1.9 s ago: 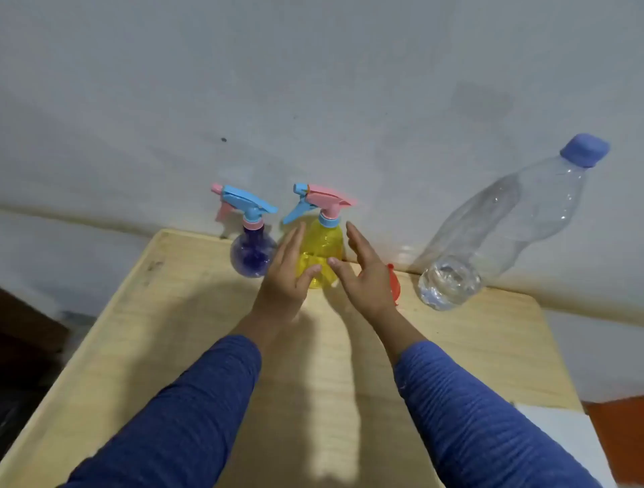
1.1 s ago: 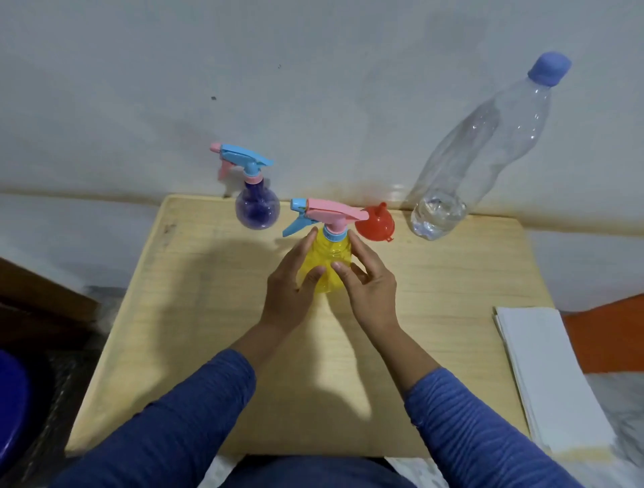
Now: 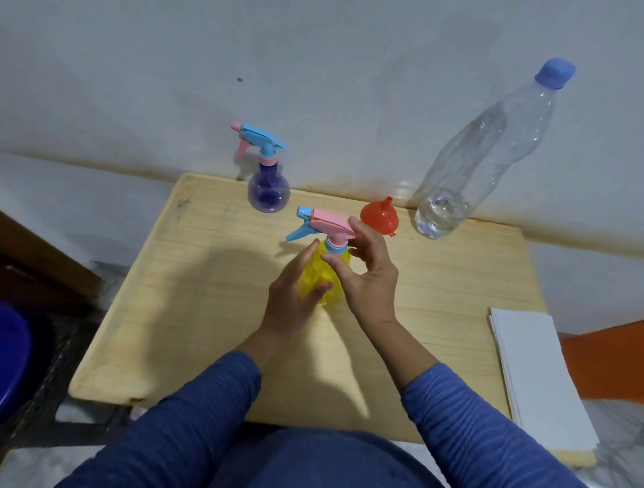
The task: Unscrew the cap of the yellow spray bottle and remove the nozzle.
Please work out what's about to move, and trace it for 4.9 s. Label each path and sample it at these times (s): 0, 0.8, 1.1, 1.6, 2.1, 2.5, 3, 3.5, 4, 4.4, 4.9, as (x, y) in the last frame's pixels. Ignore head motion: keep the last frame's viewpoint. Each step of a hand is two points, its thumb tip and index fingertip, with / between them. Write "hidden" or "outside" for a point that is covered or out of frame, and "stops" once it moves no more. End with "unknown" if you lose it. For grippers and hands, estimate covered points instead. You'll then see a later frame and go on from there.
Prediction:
pink and blue spray nozzle with tube: (328, 225) (332, 228) (333, 232) (344, 234) (346, 233) (345, 235) (346, 235) (355, 148) (416, 74) (390, 235) (376, 263)
right hand: (326, 255)/(350, 217) (329, 246)/(344, 215) (325, 256)/(342, 208) (339, 254)/(344, 207) (341, 250)/(344, 198) (340, 252)/(344, 194) (340, 248)/(339, 202) (351, 184)/(377, 121) (409, 115)/(440, 57) (390, 255)/(397, 224) (380, 278)/(389, 248)

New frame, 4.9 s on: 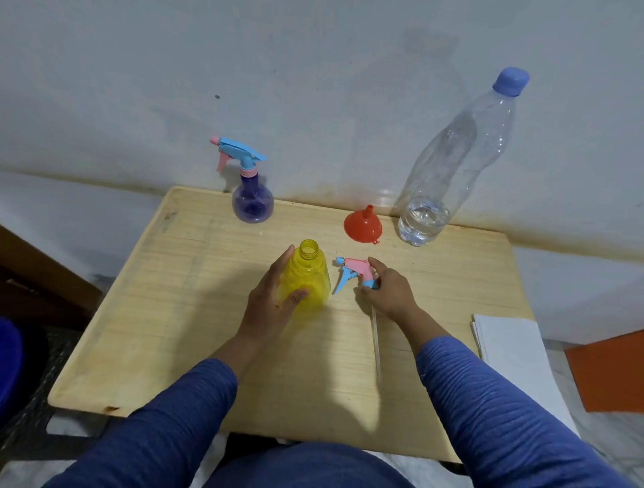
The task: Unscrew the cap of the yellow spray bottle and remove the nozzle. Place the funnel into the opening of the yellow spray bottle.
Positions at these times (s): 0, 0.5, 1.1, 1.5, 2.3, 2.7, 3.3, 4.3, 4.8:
red funnel: (363, 225) (363, 225) (361, 220) (357, 216) (341, 215) (351, 226) (346, 204) (305, 231) (308, 233)
right hand: (360, 285)/(370, 255) (356, 286)/(365, 255) (362, 236)/(378, 206) (356, 234)/(366, 208) (339, 231)/(346, 204) (344, 240)/(352, 211) (351, 215)/(351, 173) (306, 256)/(298, 237) (342, 200)/(333, 186)

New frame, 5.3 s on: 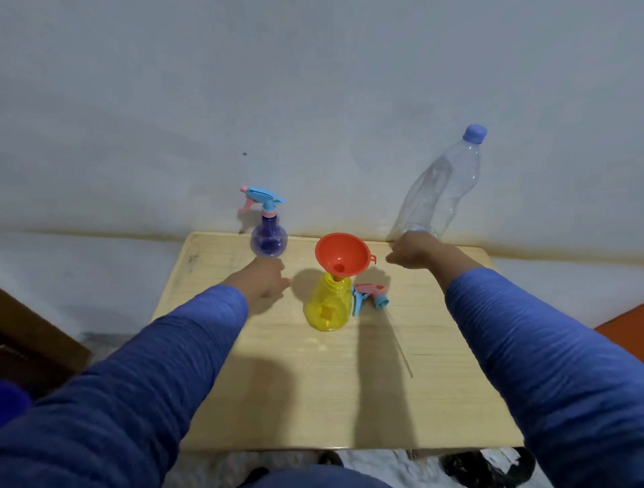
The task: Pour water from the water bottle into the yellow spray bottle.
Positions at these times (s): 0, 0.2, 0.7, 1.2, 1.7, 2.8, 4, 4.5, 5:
clear plastic water bottle: (441, 193) (441, 193) (441, 193) (444, 199) (455, 206) (473, 263) (470, 263) (472, 258) (473, 257)
blue bottle cap: (475, 134) (475, 134) (475, 134) (480, 131) (493, 144) (524, 194) (528, 190) (559, 179) (497, 325)
left hand: (290, 280)/(280, 267) (293, 237)/(274, 238) (403, 154)/(387, 134) (474, 165)/(449, 145) (494, 188)/(463, 152) (511, 254)/(490, 200) stops
right hand: (384, 256)/(398, 255) (399, 237)/(414, 232) (480, 145)/(484, 148) (478, 138)/(471, 124) (483, 151)/(487, 134) (517, 197)/(515, 184) (517, 197)/(520, 167) (545, 186)/(556, 159) (486, 327)/(493, 316)

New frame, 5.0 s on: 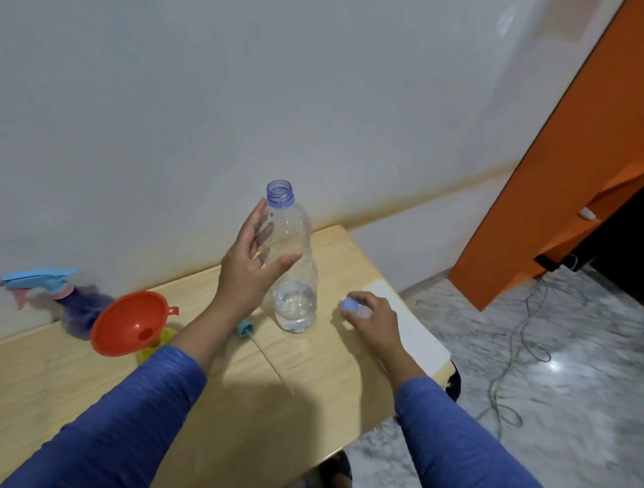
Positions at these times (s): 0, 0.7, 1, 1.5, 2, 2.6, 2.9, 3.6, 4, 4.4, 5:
yellow spray bottle body: (155, 347) (155, 347) (155, 347) (155, 347) (155, 347) (160, 370) stops
clear plastic water bottle: (290, 260) (293, 256) (291, 257) (267, 262) (254, 288) (236, 286) (236, 280) (237, 266) (244, 257) stops
blue bottle cap: (351, 305) (346, 332) stops
left hand: (299, 252)/(265, 200) (301, 251)/(265, 200) (295, 244)/(263, 201) (256, 275)/(233, 249) (183, 362)/(120, 365) (178, 361)/(139, 343) stops
right hand: (341, 312)/(346, 298) (314, 282)/(350, 230) (278, 265)/(314, 196) (248, 274)/(255, 192) (247, 302)/(188, 243) (245, 297)/(156, 270) (247, 289)/(156, 268) (245, 281)/(153, 274) (244, 277)/(156, 274) (241, 281)/(151, 275) (244, 277)/(158, 273)

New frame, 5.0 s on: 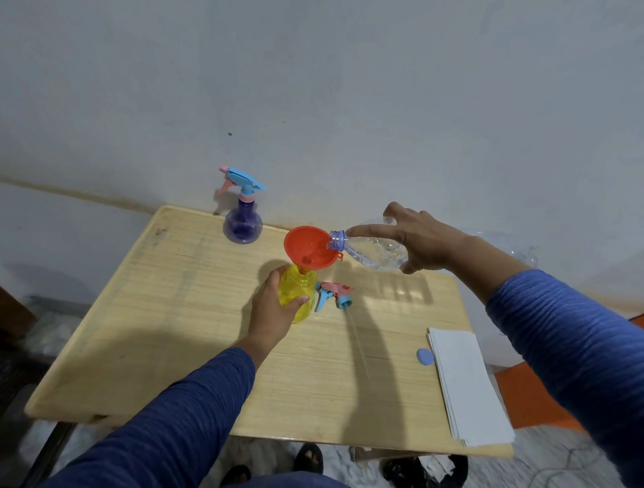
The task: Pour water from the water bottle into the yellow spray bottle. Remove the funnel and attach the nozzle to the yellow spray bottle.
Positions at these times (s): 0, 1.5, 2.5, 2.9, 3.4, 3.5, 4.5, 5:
red funnel: (311, 248) (311, 248) (311, 248) (312, 248) (313, 243) (314, 242) (322, 264) (322, 272)
clear plastic water bottle: (428, 249) (440, 268) (446, 265) stops
right hand: (400, 263)/(350, 224) (421, 259)/(497, 225) (349, 267)/(358, 243) (327, 273)/(326, 263) (331, 256)/(327, 247) (331, 254)/(328, 245) (335, 262)/(327, 259) (337, 288)/(350, 267)

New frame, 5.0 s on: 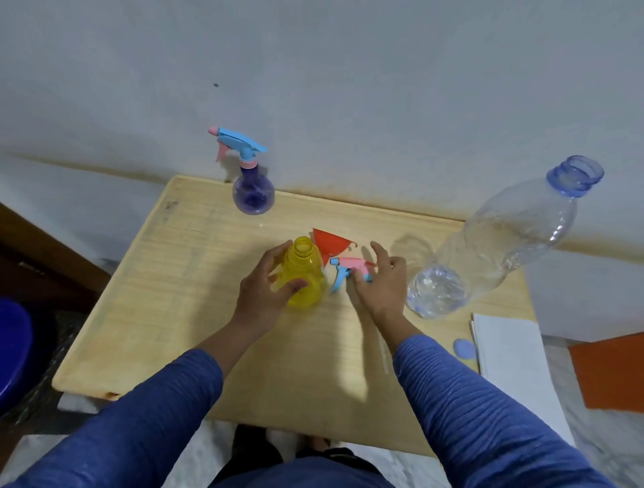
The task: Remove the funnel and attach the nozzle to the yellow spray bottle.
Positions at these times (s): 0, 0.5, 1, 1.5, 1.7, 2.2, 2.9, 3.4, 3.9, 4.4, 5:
pink and blue spray nozzle with tube: (351, 267) (363, 270) (383, 85) (321, 136) (301, 186) (296, 230) (294, 223) (306, 226) (305, 227) (307, 226) (315, 225)
right hand: (355, 267)/(373, 241) (367, 280)/(391, 259) (369, 139)/(449, 82) (320, 178)/(348, 132) (302, 221)/(319, 180) (296, 253)/(309, 224) (297, 250)/(294, 203) (295, 253)/(301, 207) (288, 254)/(299, 206) (301, 254)/(311, 200) (281, 242)/(307, 207)

